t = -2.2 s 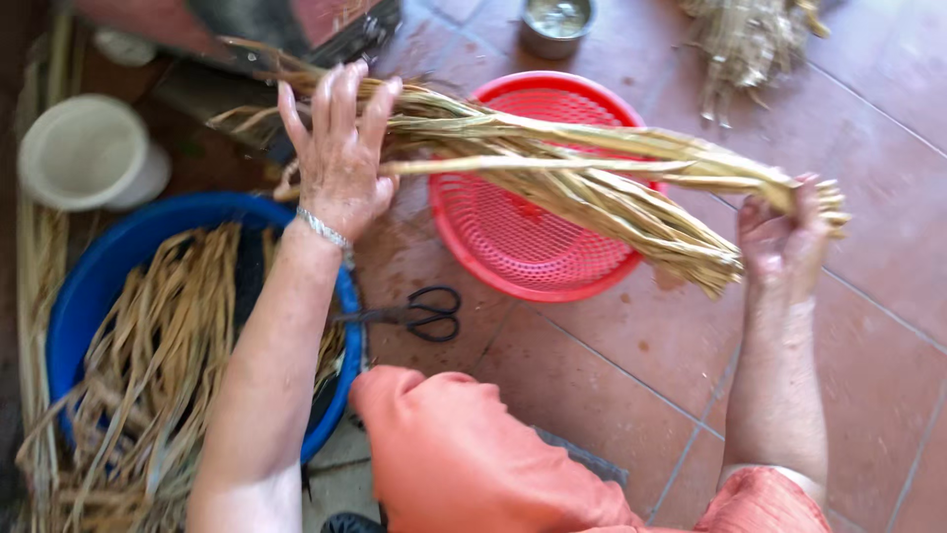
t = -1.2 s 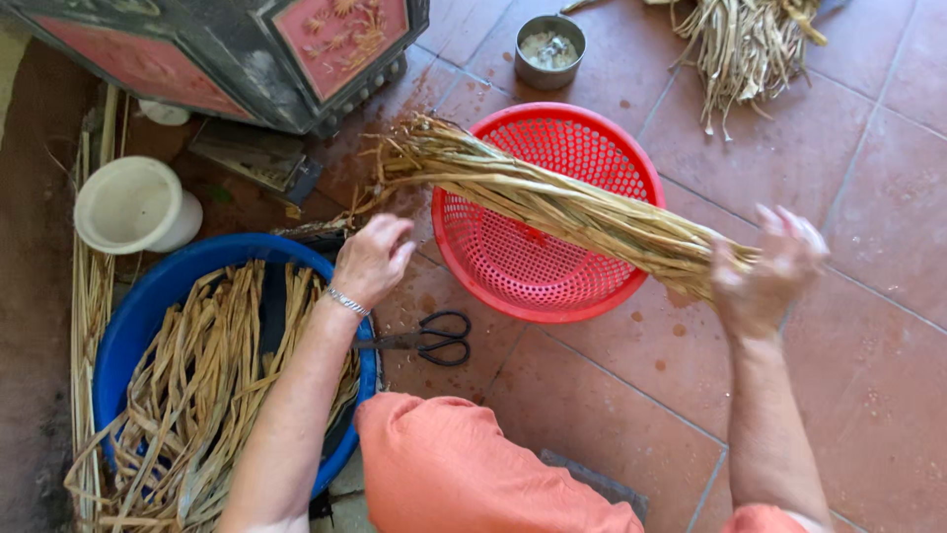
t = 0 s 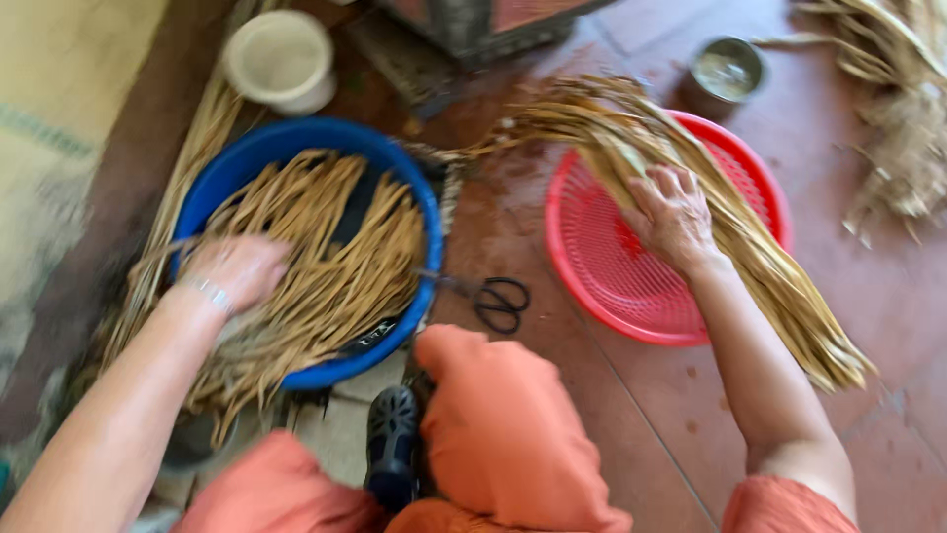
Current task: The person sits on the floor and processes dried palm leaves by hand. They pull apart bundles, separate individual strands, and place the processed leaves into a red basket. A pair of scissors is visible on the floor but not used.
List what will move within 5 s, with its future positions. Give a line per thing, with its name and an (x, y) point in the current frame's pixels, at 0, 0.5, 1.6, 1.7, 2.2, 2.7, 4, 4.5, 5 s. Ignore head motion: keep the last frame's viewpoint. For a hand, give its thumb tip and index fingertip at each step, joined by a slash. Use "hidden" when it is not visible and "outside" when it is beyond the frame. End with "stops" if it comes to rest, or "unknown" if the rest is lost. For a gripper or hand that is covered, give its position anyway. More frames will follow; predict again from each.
small bunch of palm leaf strips: hidden hidden (237, 114) (205, 79) (309, 108) (381, 181) (427, 207) (372, 192) (367, 241)
left hand: (281, 270)/(281, 259) (311, 256)/(314, 258) (252, 130)/(265, 126) (219, 90)/(243, 102) (289, 123)/(309, 149) (347, 199)/(356, 217) (280, 312)/(279, 328) (324, 254)/(321, 244) (355, 262)/(349, 253)
right hand: (623, 214)/(630, 181) (394, 191)/(391, 176) (217, 91)/(220, 100) (181, 43)/(180, 71) (307, 3)/(300, 20) (462, 45)/(451, 39) unknown

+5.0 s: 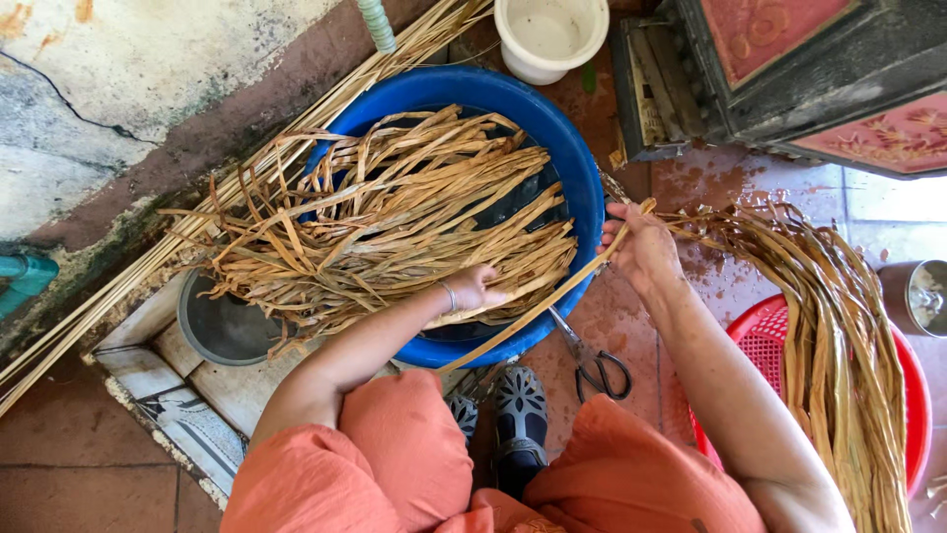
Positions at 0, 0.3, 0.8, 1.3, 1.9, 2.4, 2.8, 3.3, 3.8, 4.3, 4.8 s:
small bunch of palm leaf strips: (547, 301) (542, 306) (541, 309) (549, 313) (566, 305) (564, 304) (627, 253) (653, 288) (668, 293) (615, 265) (593, 308)
left hand: (507, 296)/(497, 275) (483, 317)/(477, 310) (483, 315)/(488, 304) (472, 316)/(481, 299) (534, 273)/(543, 261) (605, 213)/(601, 229) (609, 258)/(595, 287) (558, 305)/(545, 326) (496, 314)/(481, 330) (454, 291)/(450, 288) (494, 241)/(508, 224)
right hand: (636, 204)/(611, 210) (636, 213)/(615, 216) (627, 218)/(607, 219) (628, 227)/(609, 229) (622, 191)/(607, 181) (626, 191)/(601, 190) (723, 176)/(711, 174) (867, 243)/(852, 230) (919, 270)/(905, 249) (749, 200)/(722, 199) (638, 207)/(623, 214)

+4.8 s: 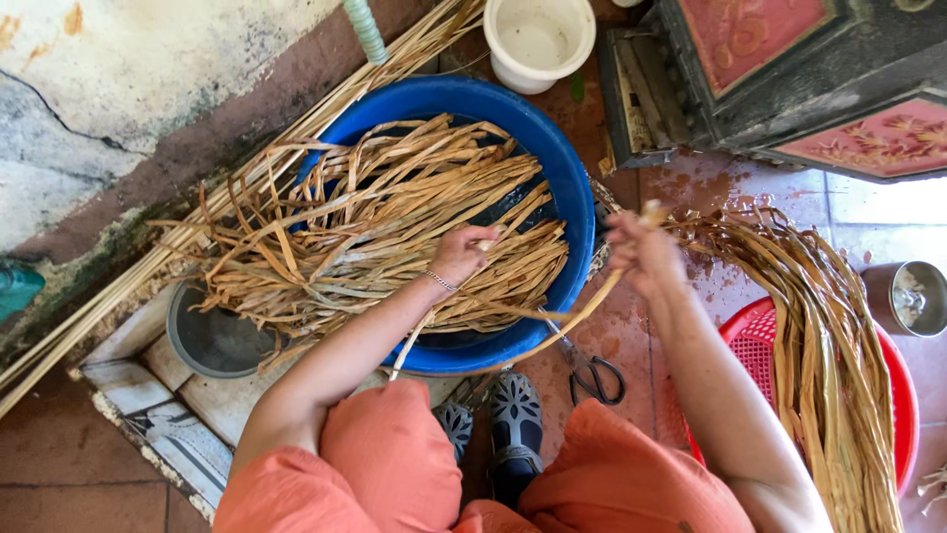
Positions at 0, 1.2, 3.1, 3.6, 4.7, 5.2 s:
small bunch of palm leaf strips: (584, 314) (577, 272) (637, 304) (661, 282) (599, 297) (591, 279)
left hand: (485, 250)/(500, 232) (591, 224)/(591, 245) (430, 323)/(423, 339) (457, 306)/(463, 295) (477, 225)/(495, 213) (506, 279)/(513, 256)
right hand: (626, 214)/(612, 221) (622, 199)/(597, 203) (890, 259)/(873, 251) (841, 195)/(828, 199) (626, 190)/(600, 196) (657, 168)/(647, 163)

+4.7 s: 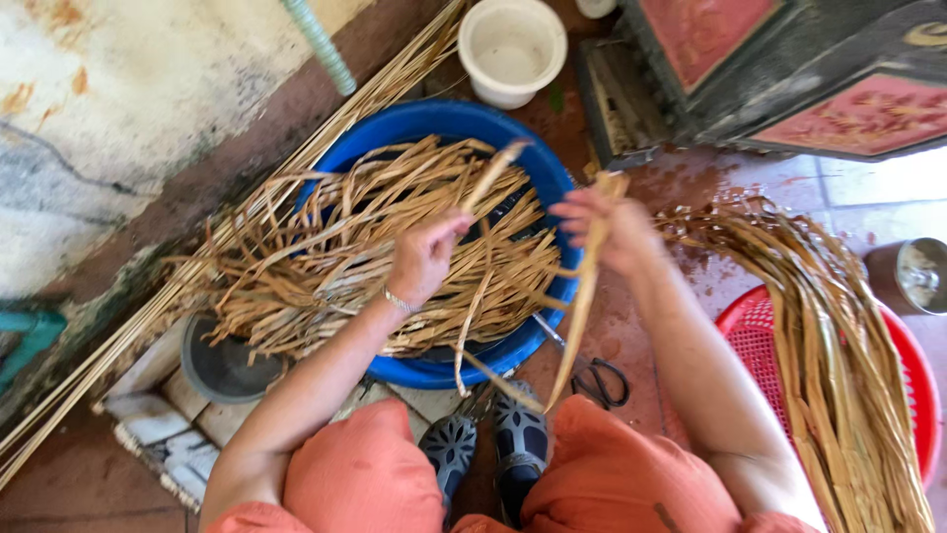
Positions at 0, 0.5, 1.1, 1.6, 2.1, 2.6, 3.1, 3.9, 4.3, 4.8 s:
small bunch of palm leaf strips: (583, 293) (571, 275) (546, 294) (557, 276) (606, 269) (640, 275) (640, 287) (647, 259) (574, 297) (575, 266)
left hand: (455, 232)/(470, 219) (489, 282)/(493, 259) (542, 223)/(545, 243) (555, 250)/(552, 277) (545, 296)/(538, 322) (496, 329)/(484, 348) (437, 338)/(424, 354) (425, 284)/(426, 266) (462, 257)/(475, 239) (486, 301)/(495, 290)
right hand: (598, 187)/(575, 195) (621, 162)/(613, 158) (552, 200)/(528, 205) (622, 171)/(607, 181) (727, 190)/(708, 187) (827, 219)/(803, 207) (874, 236)/(854, 229) (747, 151)/(728, 162) (575, 204)/(561, 212) (620, 176)/(607, 168)

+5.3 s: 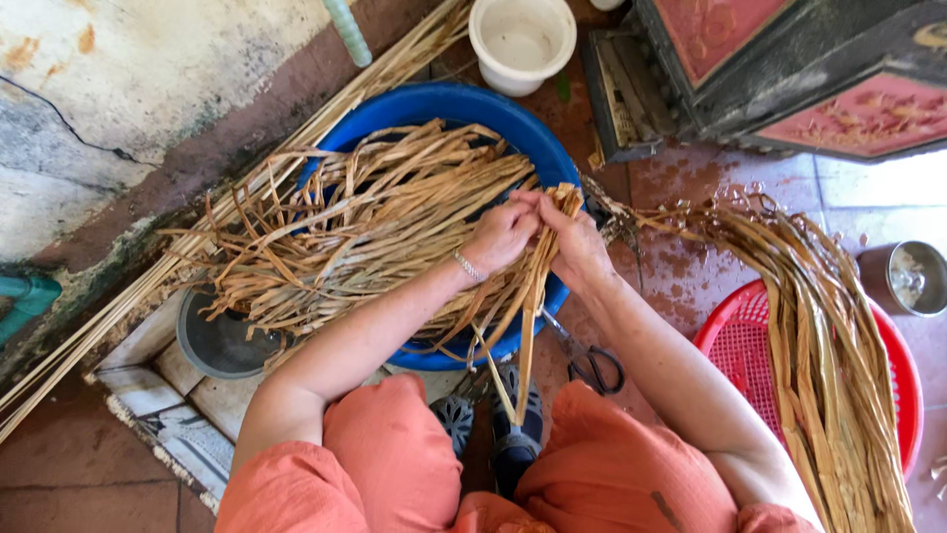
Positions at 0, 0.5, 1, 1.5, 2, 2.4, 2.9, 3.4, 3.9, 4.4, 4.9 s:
small bunch of palm leaf strips: (533, 281) (565, 258) (640, 252) (650, 244) (639, 238) (620, 257) (570, 281) (569, 267) (539, 282) (586, 250) (615, 241)
left hand: (535, 216)/(540, 222) (551, 252)/(544, 276) (522, 297)/(510, 314) (443, 319)/(438, 322) (448, 292)/(452, 268) (477, 295)/(464, 290) (501, 221)/(513, 216) (528, 239)/(535, 230) (543, 214)/(546, 233) (544, 252)/(538, 278) (531, 281)/(524, 304)
right hand: (546, 197)/(527, 196) (666, 169)/(633, 174) (808, 195)/(793, 179) (833, 182)/(809, 176) (767, 152)/(741, 154) (694, 157)/(684, 166) (599, 176)/(578, 185) (589, 172)/(586, 174) (553, 191)/(539, 198) (647, 161)/(638, 167) (714, 175)/(702, 171)

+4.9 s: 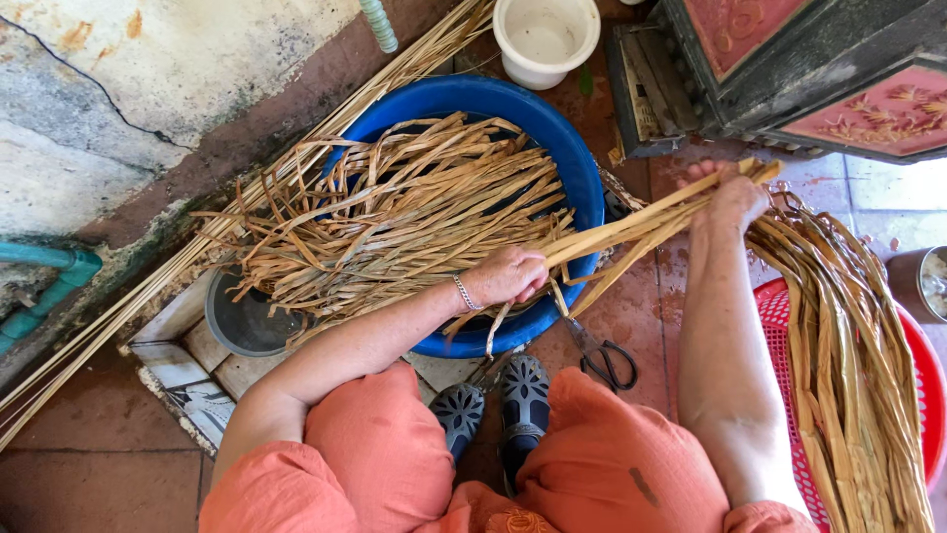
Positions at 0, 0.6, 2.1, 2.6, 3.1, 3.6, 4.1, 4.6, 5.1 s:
small bunch of palm leaf strips: (629, 230) (660, 249) (563, 262) (563, 239) (543, 257) (612, 229) (663, 241) (682, 252) (660, 267)
left hand: (542, 266)/(534, 288) (501, 299)/(488, 318) (486, 221)/(498, 211) (519, 226)/(515, 203) (576, 184)/(571, 197) (596, 226)/(586, 253) (571, 273)/(559, 293) (513, 289)/(502, 307) (457, 296)/(444, 313)
right hand: (733, 166)/(721, 162) (823, 197)/(801, 194) (600, 170)/(580, 181) (606, 153)/(607, 150) (587, 168)/(564, 168) (689, 158)/(671, 162) (797, 184)/(786, 182) (880, 210)/(864, 205) (922, 221)/(894, 218)

